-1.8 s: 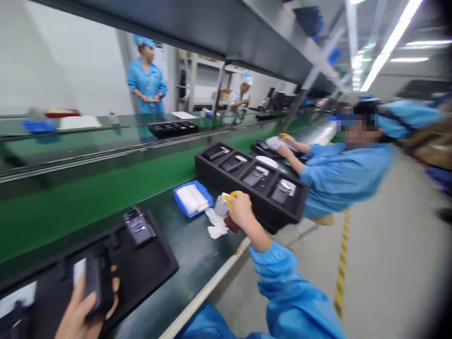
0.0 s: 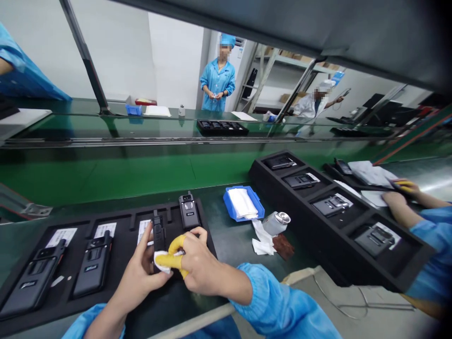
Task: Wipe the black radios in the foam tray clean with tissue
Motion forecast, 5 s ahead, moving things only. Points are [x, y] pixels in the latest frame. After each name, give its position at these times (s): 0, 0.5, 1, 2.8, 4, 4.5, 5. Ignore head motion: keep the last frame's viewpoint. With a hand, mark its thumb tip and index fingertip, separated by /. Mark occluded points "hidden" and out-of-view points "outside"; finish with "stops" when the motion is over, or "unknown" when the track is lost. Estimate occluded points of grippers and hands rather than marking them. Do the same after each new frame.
black two-way radio: [32, 282] [32, 282] [32, 282] outside [102, 275] [120, 265] [130, 262]
black two-way radio: [93, 266] [93, 266] [93, 266] [53, 290] [142, 265] [167, 243] [166, 253]
black two-way radio: [160, 241] [156, 241] [155, 215] [162, 216] stops
white tissue: [161, 261] [210, 224] [221, 234] [231, 239] stops
left hand: [171, 268]/[148, 223] [163, 260]/[146, 223] [149, 207]/[151, 211] [31, 282]/[31, 272] [106, 263]/[113, 256] [130, 273]/[127, 238] [148, 279]/[117, 234]
right hand: [179, 264]/[155, 262] [216, 232]/[205, 225] [219, 248]/[210, 237] [86, 293]/[100, 279] [153, 263]/[157, 235] [176, 243]/[169, 241] [180, 248]/[170, 241]

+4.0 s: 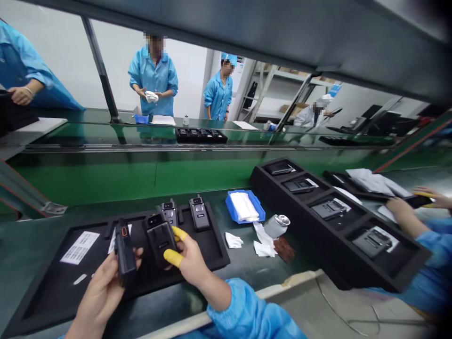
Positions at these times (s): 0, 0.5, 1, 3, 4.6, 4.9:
black two-way radio: [125, 254] [143, 243] [147, 247] hidden [87, 235] [87, 235]
black two-way radio: [162, 241] [176, 228] [178, 235] [176, 244] hidden [165, 253]
white tissue: [234, 241] [234, 241] [234, 241] [234, 241] [174, 267] [190, 264]
left hand: [120, 254]/[124, 249] [143, 261]/[139, 232] [158, 269]/[129, 229] unknown
right hand: [162, 254]/[165, 231] [183, 238]/[176, 237] [187, 242]/[177, 237] [185, 256]/[185, 229] [190, 280]/[166, 268] [208, 270]/[188, 259]

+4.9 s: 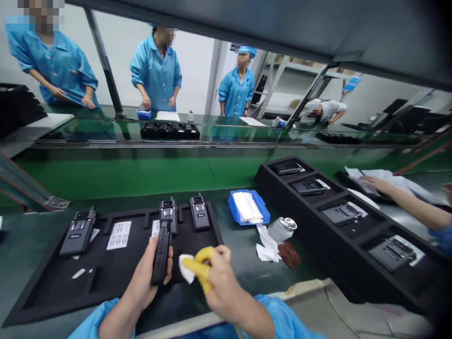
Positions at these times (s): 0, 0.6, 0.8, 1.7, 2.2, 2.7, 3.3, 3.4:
black two-way radio: [78, 234] [78, 234] [78, 234] [78, 234] [78, 234] [78, 234] [70, 241] [64, 249]
black two-way radio: [162, 254] [126, 221] [126, 221] hidden hidden [134, 232] stops
white tissue: [186, 267] [229, 239] [229, 239] [232, 238] [294, 210] [291, 217] [196, 225] [186, 226]
left hand: [154, 241]/[167, 247] [126, 212]/[134, 216] [133, 214]/[130, 214] unknown
right hand: [206, 274]/[184, 263] [237, 246]/[229, 245] [239, 249]/[230, 245] [243, 250]/[232, 244] [304, 219]/[295, 219] [301, 227]/[293, 226] [218, 232]/[201, 225] [204, 234]/[184, 227]

